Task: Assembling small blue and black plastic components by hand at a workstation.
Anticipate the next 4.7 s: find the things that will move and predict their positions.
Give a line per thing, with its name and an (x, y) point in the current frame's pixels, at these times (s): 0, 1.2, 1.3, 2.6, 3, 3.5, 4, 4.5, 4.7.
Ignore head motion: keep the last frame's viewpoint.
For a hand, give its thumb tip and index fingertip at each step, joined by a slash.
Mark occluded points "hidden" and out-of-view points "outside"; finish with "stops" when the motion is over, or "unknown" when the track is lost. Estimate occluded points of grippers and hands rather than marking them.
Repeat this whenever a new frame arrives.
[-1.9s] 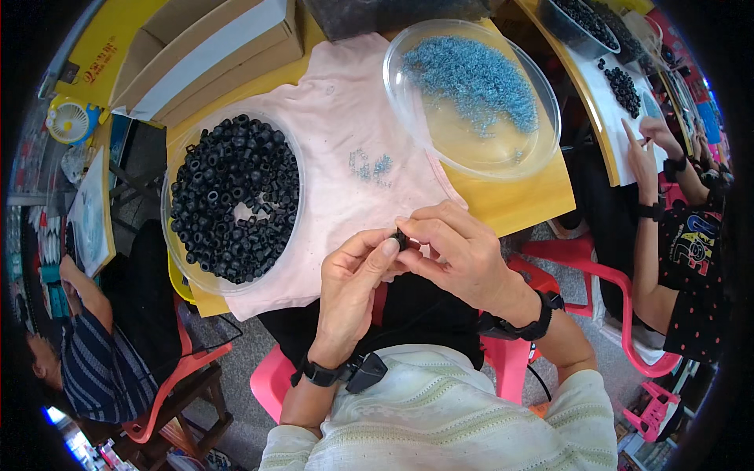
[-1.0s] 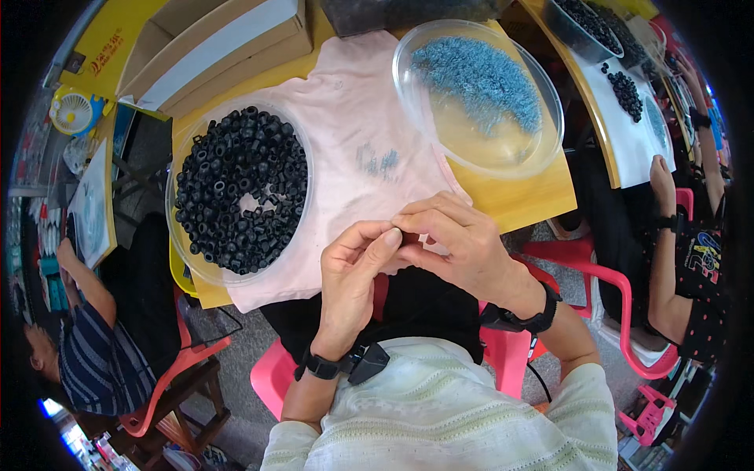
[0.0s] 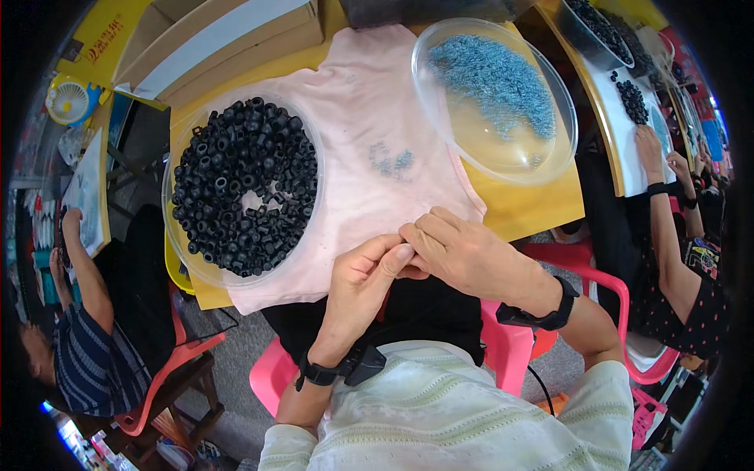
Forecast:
clear round bowl of black parts: (244, 186) (244, 186) (241, 191) (247, 182) (260, 171) (262, 166) stops
left hand: (405, 247)/(420, 241) (210, 245)/(166, 213) (212, 246)/(166, 213) (179, 213)/(181, 210) (181, 201)/(181, 196) (185, 201)/(187, 196) (187, 204)/(190, 197) (205, 229)/(201, 201) (249, 222)/(245, 195)
right hand: (415, 261)/(419, 245) (383, 17)/outside (361, 56)/(351, 11) (324, 181)/(321, 147) (347, 160)/(342, 133) (347, 158)/(346, 119) (331, 160)/(337, 147) (388, 300)/(385, 237) (397, 308)/(395, 246)

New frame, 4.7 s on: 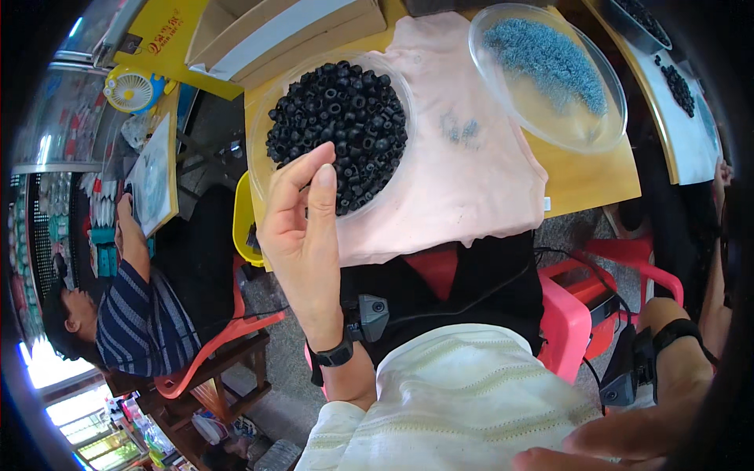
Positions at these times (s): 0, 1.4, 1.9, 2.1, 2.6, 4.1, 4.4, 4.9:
left hand: (326, 174)/(323, 152) (339, 160)/(335, 147) (349, 153)/(345, 142) (348, 159)/(345, 145) (323, 158)/(320, 148) (343, 172)/(330, 160) (355, 174)/(346, 154) (452, 203)/(451, 172)
right hand: (463, 259)/(463, 197) (492, 273)/(482, 210) (477, 267)/(457, 215) (503, 243)/(484, 195) (588, 214)/(565, 159) (476, 158)/(477, 149) (475, 161)/(476, 152) (474, 157)/(478, 145)

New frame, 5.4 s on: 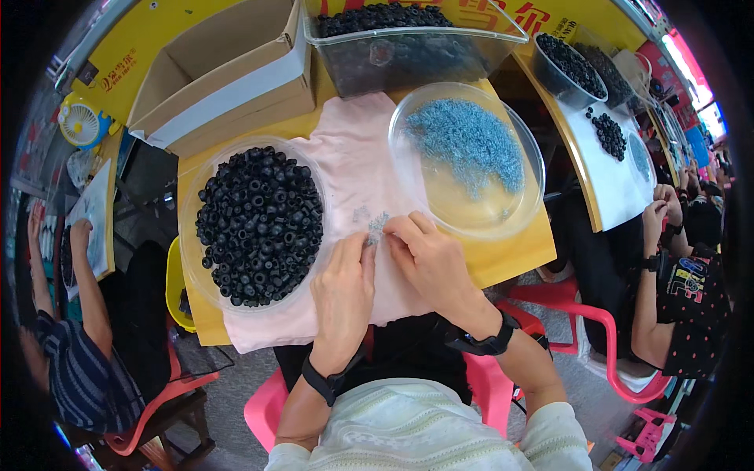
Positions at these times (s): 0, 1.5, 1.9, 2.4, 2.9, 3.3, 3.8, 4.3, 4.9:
small pale blue spring: hidden (379, 256) (380, 256) (377, 253) (379, 265) (381, 276) (391, 265) (392, 263) (383, 330)
black plastic cap: hidden hidden hidden hidden hidden hidden hidden (299, 256) (376, 328)
left hand: (369, 251)/(362, 235) (371, 266)/(377, 245) (361, 264)/(360, 264) (357, 256)/(357, 253) (369, 267)/(372, 262) (372, 272)/(375, 266) (288, 251)/(286, 232) (299, 268)/(293, 244) (374, 340)/(375, 309)
right hand: (394, 241)/(393, 231) (393, 256)/(388, 253) (393, 260)/(388, 258) (392, 259)/(389, 256) (387, 273)/(385, 262) (388, 280)/(385, 269) (397, 271)/(398, 263) (401, 270)/(401, 261) (393, 336)/(396, 325)

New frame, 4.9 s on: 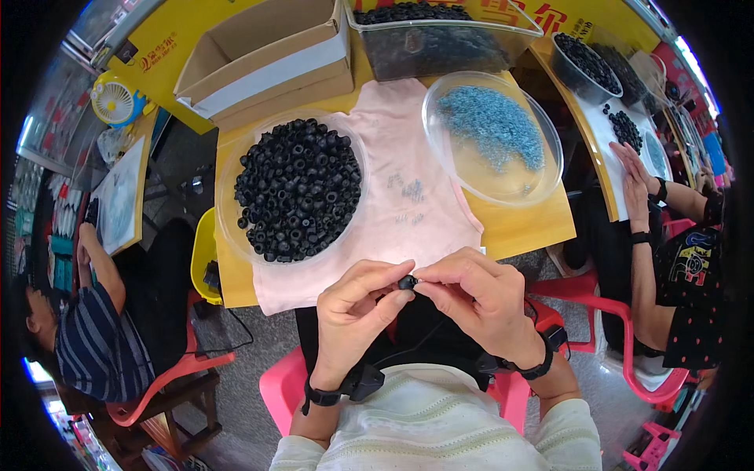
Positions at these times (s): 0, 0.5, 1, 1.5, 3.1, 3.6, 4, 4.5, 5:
black plastic cap: (406, 283) (391, 265) (414, 305) (424, 318) (409, 272) (409, 269) (409, 267) (414, 266) (421, 273)
left hand: (403, 296)/(407, 262) (388, 273)/(393, 244) (408, 317)/(417, 292) (415, 329)/(427, 307) (402, 281)/(404, 265) (405, 279)/(406, 262) (405, 278)/(406, 262) (401, 274)/(406, 262) (409, 278)/(418, 267)
right hand: (424, 287)/(427, 274) (411, 283)/(400, 262) (323, 227)/(328, 218) (318, 221)/(324, 214) (429, 256)/(420, 244) (423, 260)/(419, 252) (423, 262)/(420, 252) (422, 276)/(421, 248) (438, 266)/(425, 256)

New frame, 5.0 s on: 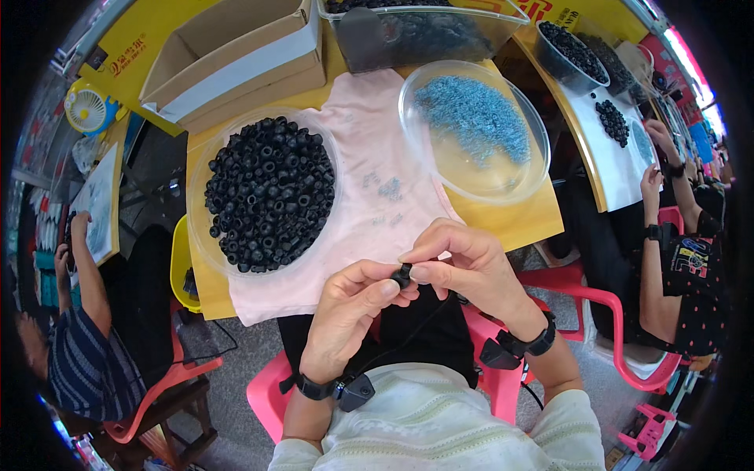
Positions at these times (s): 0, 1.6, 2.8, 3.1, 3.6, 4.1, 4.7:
black plastic cap: (401, 278) (423, 293) (417, 286) (419, 272) (410, 270) (398, 262) (403, 281)
small black plastic plug: (406, 271) (433, 295) (427, 276) (425, 271) hidden hidden hidden
left hand: (388, 282)/(397, 270) (407, 295)/(420, 279) (402, 283)/(419, 266) (405, 274)/(418, 260) (397, 266)/(403, 258) (394, 267)/(403, 263) (393, 279)/(407, 278)
right hand: (418, 270)/(405, 259) (421, 303)/(431, 278) (425, 293)/(423, 268) (428, 280)/(426, 253) (417, 281)/(416, 253) (403, 278)/(418, 254) (396, 292)/(416, 275)

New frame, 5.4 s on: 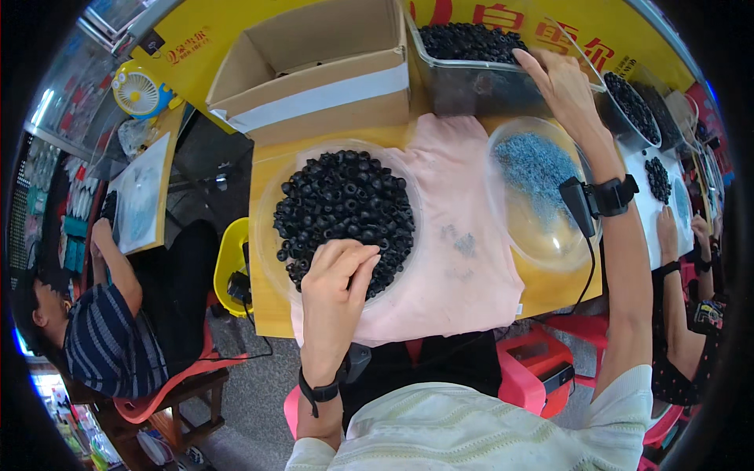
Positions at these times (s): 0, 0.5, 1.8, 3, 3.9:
black plastic cap: hidden hidden (440, 322) (414, 334) (434, 329)
small pale blue spring: hidden (457, 271) (455, 323) (416, 335) (436, 329)
left hand: (369, 261)/(369, 249) (375, 248)/(371, 233) (438, 332)/(437, 311) (411, 340)/(414, 327) (430, 340)/(433, 321)
right hand: (535, 71)/(527, 54) (474, 284)/(473, 271) (464, 328)/(463, 314) (411, 232)/(417, 223) (469, 301)/(460, 283)

